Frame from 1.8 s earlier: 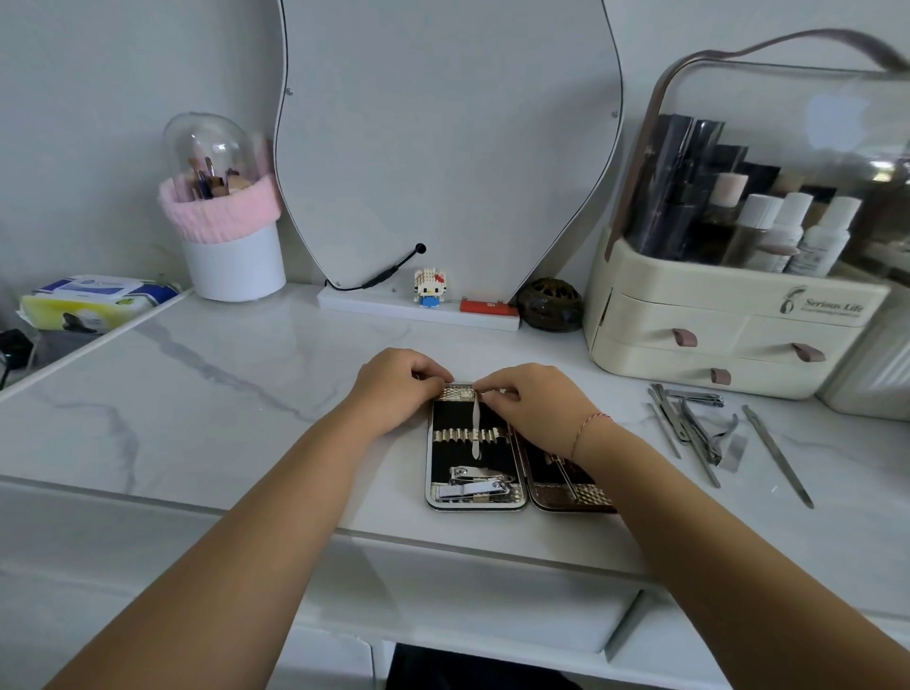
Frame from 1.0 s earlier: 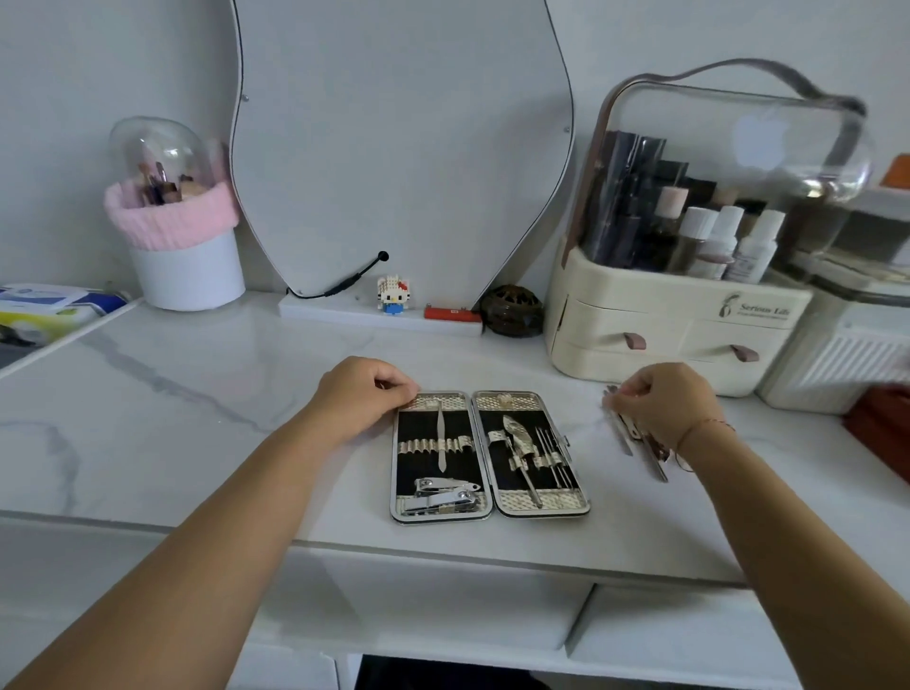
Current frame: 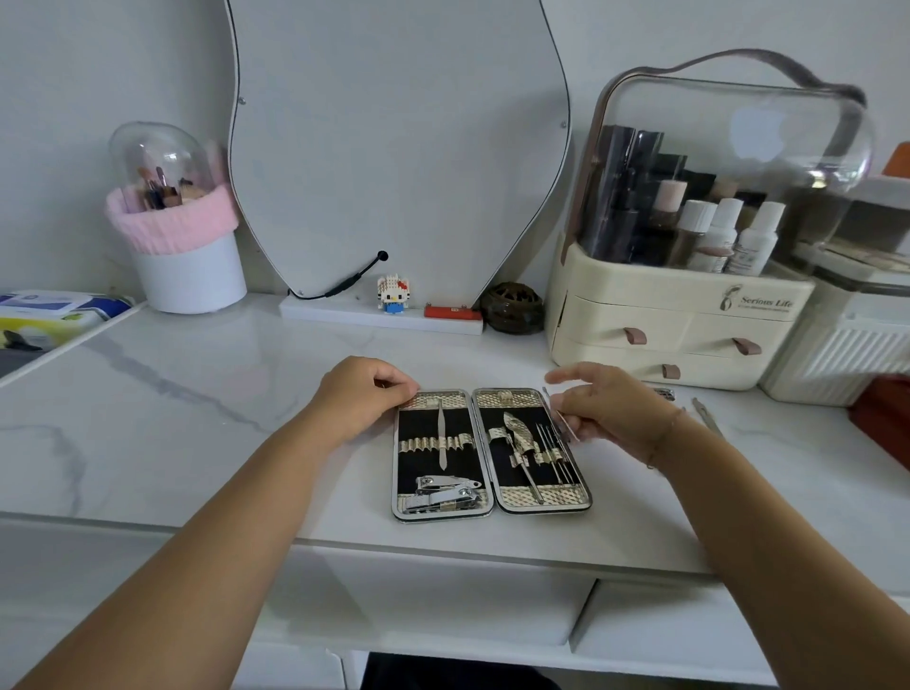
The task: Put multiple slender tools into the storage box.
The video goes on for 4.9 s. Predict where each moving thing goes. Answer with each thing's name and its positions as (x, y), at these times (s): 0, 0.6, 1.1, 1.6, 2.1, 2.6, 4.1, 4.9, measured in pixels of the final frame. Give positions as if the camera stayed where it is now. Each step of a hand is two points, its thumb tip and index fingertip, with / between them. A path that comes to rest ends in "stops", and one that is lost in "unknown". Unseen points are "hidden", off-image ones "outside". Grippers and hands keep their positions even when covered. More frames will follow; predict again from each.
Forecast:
thin metal needle pick: (560, 413) (555, 414) (548, 427) (553, 446) stops
short metal tweezers: hidden hidden hidden hidden hidden hidden (604, 421) (447, 394)
right hand: (551, 403)/(542, 387) (555, 379)/(546, 378) (542, 398)/(533, 399) (541, 416)/(533, 415) (546, 416)/(545, 407) (538, 458)/(538, 422) (580, 410)/(602, 425) (443, 387)/(444, 384)

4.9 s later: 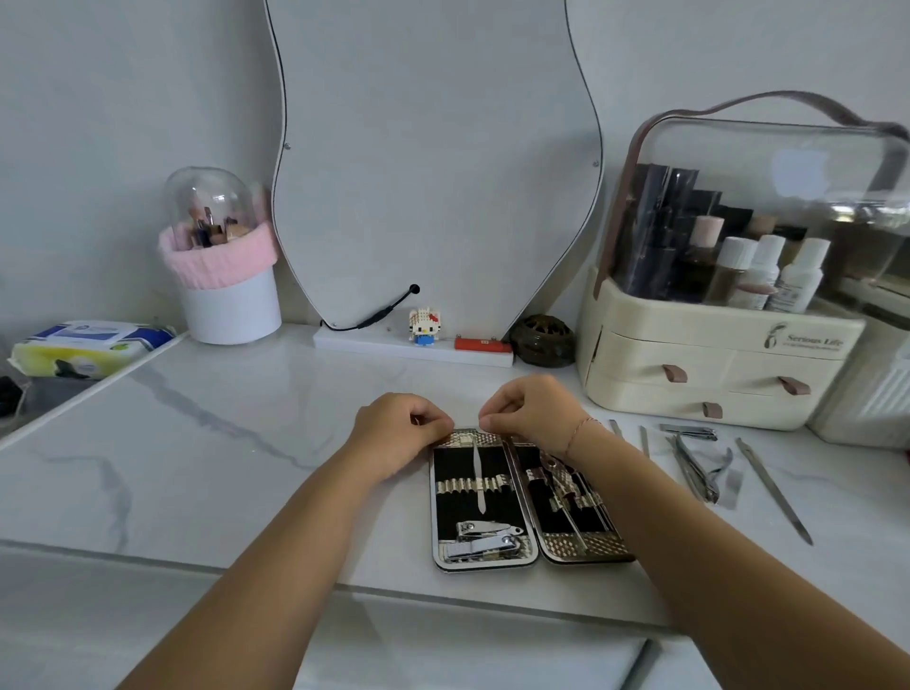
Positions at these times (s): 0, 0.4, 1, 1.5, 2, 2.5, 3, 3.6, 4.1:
right hand: (478, 424)/(479, 421) (506, 430)/(506, 425) (519, 438)/(509, 431) (510, 436)/(507, 432) (508, 436)/(501, 431) (499, 419)/(488, 423) (495, 435)/(491, 431) (477, 437)/(480, 434) (497, 421)/(497, 420)

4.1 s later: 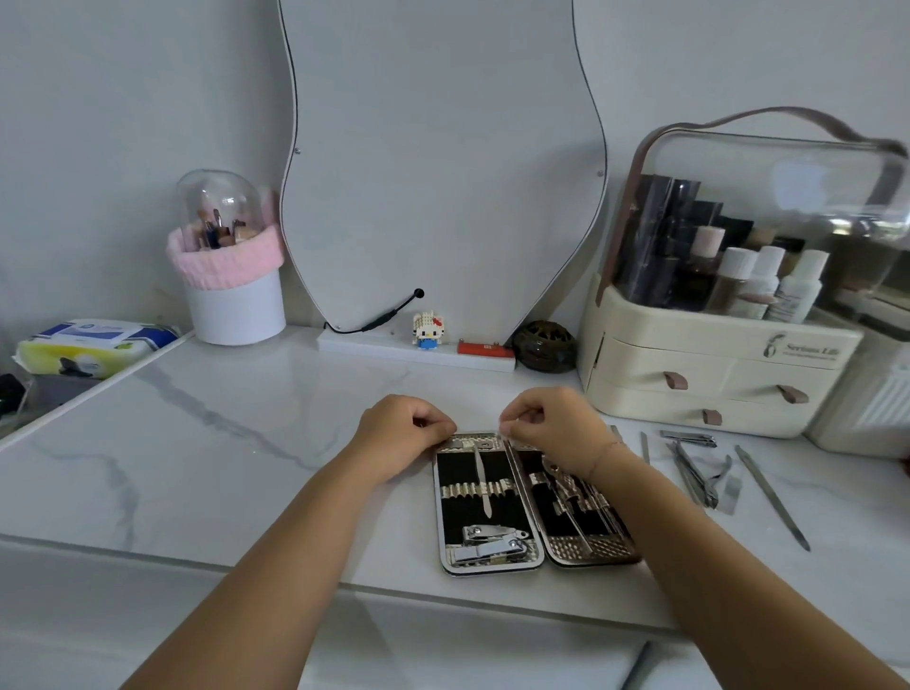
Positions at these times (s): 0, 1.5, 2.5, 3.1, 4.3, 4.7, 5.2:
slim metal cuticle tool: hidden (548, 423) (441, 458) (441, 467) (449, 497) stops
left hand: (456, 426)/(459, 430) (455, 423)/(460, 426) (433, 429)/(441, 433) (437, 433)/(443, 430) (443, 433)/(442, 436) (447, 443)/(445, 441) (448, 442)/(445, 440)
right hand: (499, 424)/(500, 423) (538, 413)/(534, 386) (451, 429)/(440, 429) (459, 421)/(445, 427) (515, 401)/(500, 398) (627, 444)/(634, 454) (621, 450)/(635, 459)

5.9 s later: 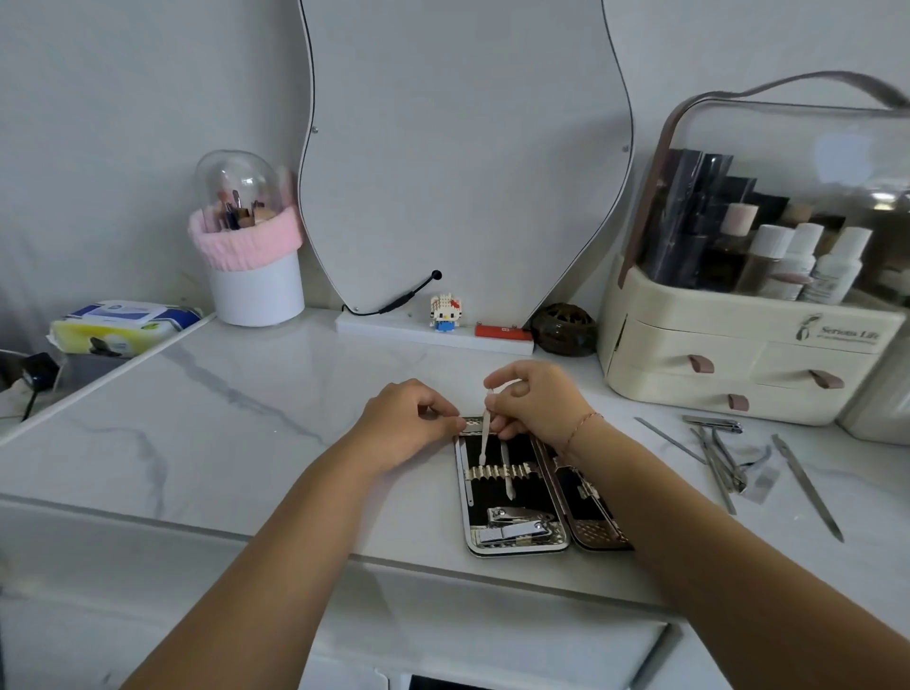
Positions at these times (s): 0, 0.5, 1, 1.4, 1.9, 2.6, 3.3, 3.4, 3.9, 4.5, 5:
flat-tipped metal cuticle pusher: (485, 431) (477, 438) (472, 439) (476, 450) (474, 456) (477, 474) stops
slender metal cuticle knife: (670, 440) (670, 440) (670, 440) (670, 440) (670, 440) (670, 440) (670, 440) (670, 440) (670, 440) (655, 428) (485, 435)
right hand: (486, 399)/(484, 387) (478, 403)/(474, 395) (475, 408)/(466, 401) (503, 403)/(468, 407) (505, 408)/(463, 413) (504, 423)/(464, 424) (502, 422)/(462, 432) (501, 424)/(467, 426) (660, 434)/(672, 443) (658, 418)/(664, 429) (484, 410)/(478, 396)

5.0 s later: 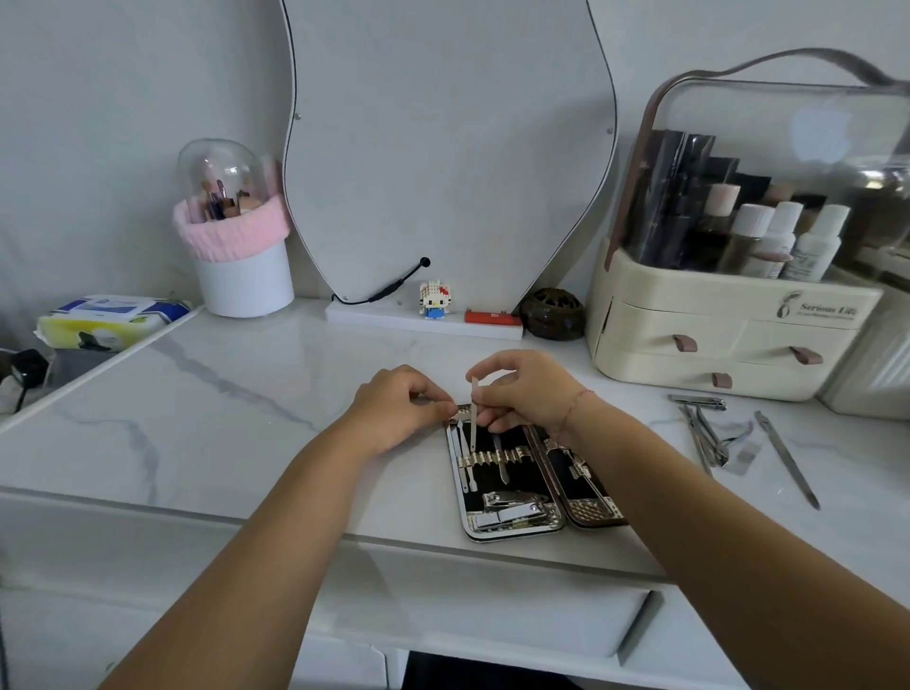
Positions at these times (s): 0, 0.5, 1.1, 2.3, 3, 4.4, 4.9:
slender metal cuticle knife: (473, 417) (469, 432) (472, 452) (477, 463) stops
long metal manicure stick: (700, 447) hidden hidden (704, 453) (676, 433) (503, 411) (480, 417)
right hand: (473, 393)/(466, 379) (469, 407)/(461, 398) (468, 409)/(460, 412) (691, 438)/(695, 442) (670, 435)/(678, 442) (496, 360)/(489, 366) (473, 372)/(476, 377)

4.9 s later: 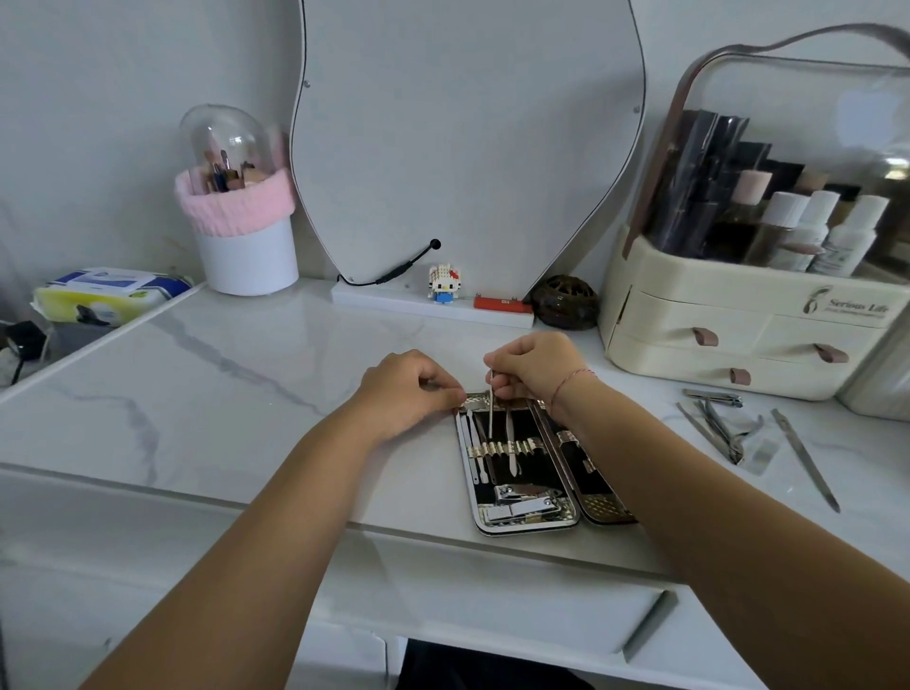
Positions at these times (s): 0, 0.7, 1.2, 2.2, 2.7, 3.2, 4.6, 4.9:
long metal manicure stick: (491, 405) (493, 416) (494, 421) (493, 450) stops
small metal scraper pick: (695, 423) (695, 423) (695, 423) (695, 423) (695, 423) (695, 423) (497, 402) (492, 406)
right hand: (484, 359)/(487, 364) (475, 382)/(498, 382) (489, 387)/(491, 392) (499, 399)/(485, 402) (512, 390)/(492, 387) (710, 400)/(711, 398) (494, 381)/(491, 364) (488, 389)/(482, 373)

